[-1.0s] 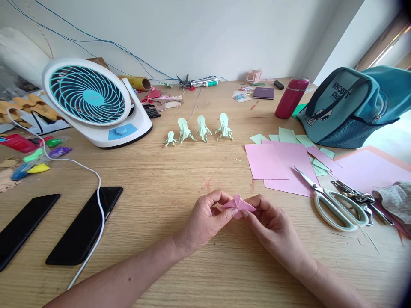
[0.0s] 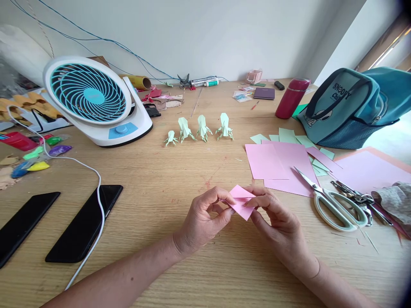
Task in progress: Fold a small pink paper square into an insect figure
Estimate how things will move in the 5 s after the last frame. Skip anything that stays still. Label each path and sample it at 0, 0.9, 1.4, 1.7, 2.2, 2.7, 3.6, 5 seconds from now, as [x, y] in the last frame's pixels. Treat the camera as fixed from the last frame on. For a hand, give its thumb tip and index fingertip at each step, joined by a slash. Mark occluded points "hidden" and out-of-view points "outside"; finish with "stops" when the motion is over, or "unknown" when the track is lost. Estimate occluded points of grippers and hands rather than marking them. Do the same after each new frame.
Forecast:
small folded pink paper: [242, 202] [237, 202] [239, 199] [240, 198] [242, 198] [240, 197] [237, 228] [251, 235]
left hand: [233, 209]/[235, 209] [225, 203]/[231, 200] [230, 207]/[235, 207] [234, 208]/[234, 212] [237, 205]/[233, 208] [237, 203]/[229, 195] [234, 231]/[231, 229] [246, 241]/[247, 245]
right hand: [252, 210]/[246, 210] [248, 211]/[242, 211] [249, 210]/[244, 209] [248, 212]/[246, 212] [247, 213]/[250, 215] [246, 207]/[246, 195] [248, 239]/[242, 242] [256, 238]/[252, 239]

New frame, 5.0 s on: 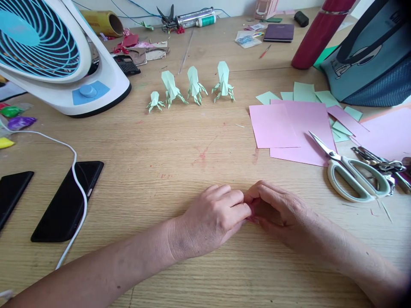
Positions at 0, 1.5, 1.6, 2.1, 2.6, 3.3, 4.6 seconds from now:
small folded pink paper: [250, 210] [248, 208] [247, 207] [246, 208] [241, 204] stops
left hand: [245, 216]/[245, 219] [239, 213]/[242, 215] [238, 213]/[243, 214] [241, 207]/[240, 214] [229, 229]/[243, 218] [228, 234]/[242, 220] [228, 244]/[241, 214]
right hand: [256, 212]/[252, 214] [255, 212]/[238, 197] [254, 213]/[237, 195] [254, 213]/[235, 193] [254, 212]/[238, 195] [267, 230]/[247, 217] [264, 238]/[239, 219]

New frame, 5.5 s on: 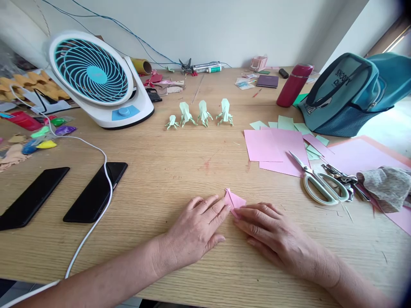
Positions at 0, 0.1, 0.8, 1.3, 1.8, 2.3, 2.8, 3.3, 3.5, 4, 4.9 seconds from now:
small folded pink paper: [234, 201] [236, 202] [233, 212] [230, 202] [232, 200] [233, 207] stops
left hand: [225, 235]/[232, 207] [226, 236]/[232, 206] [227, 215]/[238, 202] [227, 205]/[236, 197] [225, 208]/[232, 206] [228, 210]/[230, 211] [228, 210]/[231, 210] [227, 206]/[229, 211] [227, 208]/[226, 212] [231, 206]/[229, 209] [223, 205]/[226, 212]
right hand: [249, 237]/[232, 220] [250, 243]/[231, 227] [246, 219]/[233, 208] [241, 211]/[230, 205] [242, 209]/[239, 218] [237, 214]/[233, 217] [235, 215]/[231, 219] [236, 211]/[230, 214] [237, 212]/[230, 215] [239, 213]/[234, 219] [238, 213]/[231, 217]

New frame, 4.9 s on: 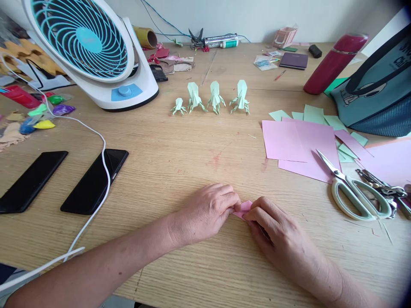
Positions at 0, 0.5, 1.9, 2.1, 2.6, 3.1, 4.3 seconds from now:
small folded pink paper: [244, 209] [245, 208] [252, 211] stops
left hand: [233, 208]/[236, 216] [233, 208]/[237, 213] [231, 224]/[255, 215] [230, 234]/[252, 215] [232, 262]/[253, 212] [236, 271]/[252, 213] [239, 270]/[249, 214]
right hand: [251, 219]/[242, 223] [254, 230]/[240, 221] [264, 241]/[244, 224] [266, 243]/[244, 222] [267, 249]/[247, 227] [258, 248]/[249, 224] [258, 246]/[247, 226]

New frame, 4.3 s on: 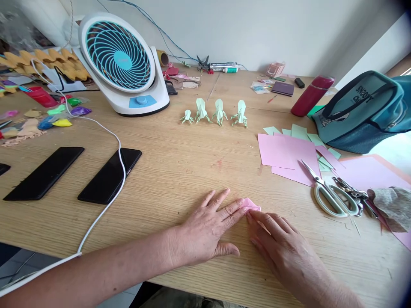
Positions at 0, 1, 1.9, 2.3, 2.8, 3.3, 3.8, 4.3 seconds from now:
small folded pink paper: [250, 205] [247, 202] [251, 208] [254, 183] [246, 185] [246, 184] [247, 184] [247, 188]
left hand: [239, 256]/[248, 208] [243, 264]/[248, 205] [251, 212]/[243, 204] [256, 196]/[248, 192] [253, 186]/[246, 182] [249, 180]/[241, 182] [247, 180]/[246, 179] [242, 185]/[252, 180]
right hand: [255, 234]/[246, 218] [247, 226]/[242, 205] [271, 219]/[262, 202] [274, 185]/[264, 183] [246, 184]/[251, 197] [245, 190]/[251, 200] [249, 185]/[253, 200] [250, 189]/[252, 203]

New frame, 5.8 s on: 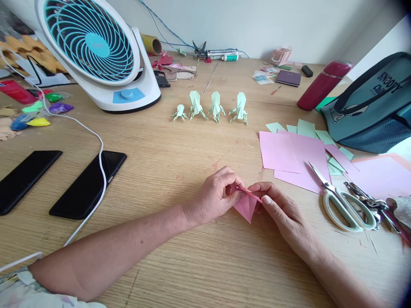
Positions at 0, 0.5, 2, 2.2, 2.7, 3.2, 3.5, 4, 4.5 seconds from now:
small folded pink paper: [248, 204] [249, 199] [244, 194] [243, 196] [242, 199] [239, 200] [237, 201] [237, 197] [237, 195]
left hand: [245, 191]/[243, 194] [247, 194]/[244, 196] [253, 190]/[244, 188] [250, 190]/[245, 182] [248, 193]/[249, 189] [248, 218]/[253, 192] [248, 220]/[254, 194] [244, 207]/[251, 196] [243, 204]/[245, 196]
right hand: [261, 195]/[249, 193] [246, 202]/[245, 205] [254, 203]/[255, 188] [253, 208]/[249, 195] [251, 208]/[241, 204] [253, 207]/[246, 208] [250, 210]/[236, 208] [253, 202]/[251, 207] [257, 199]/[256, 201]

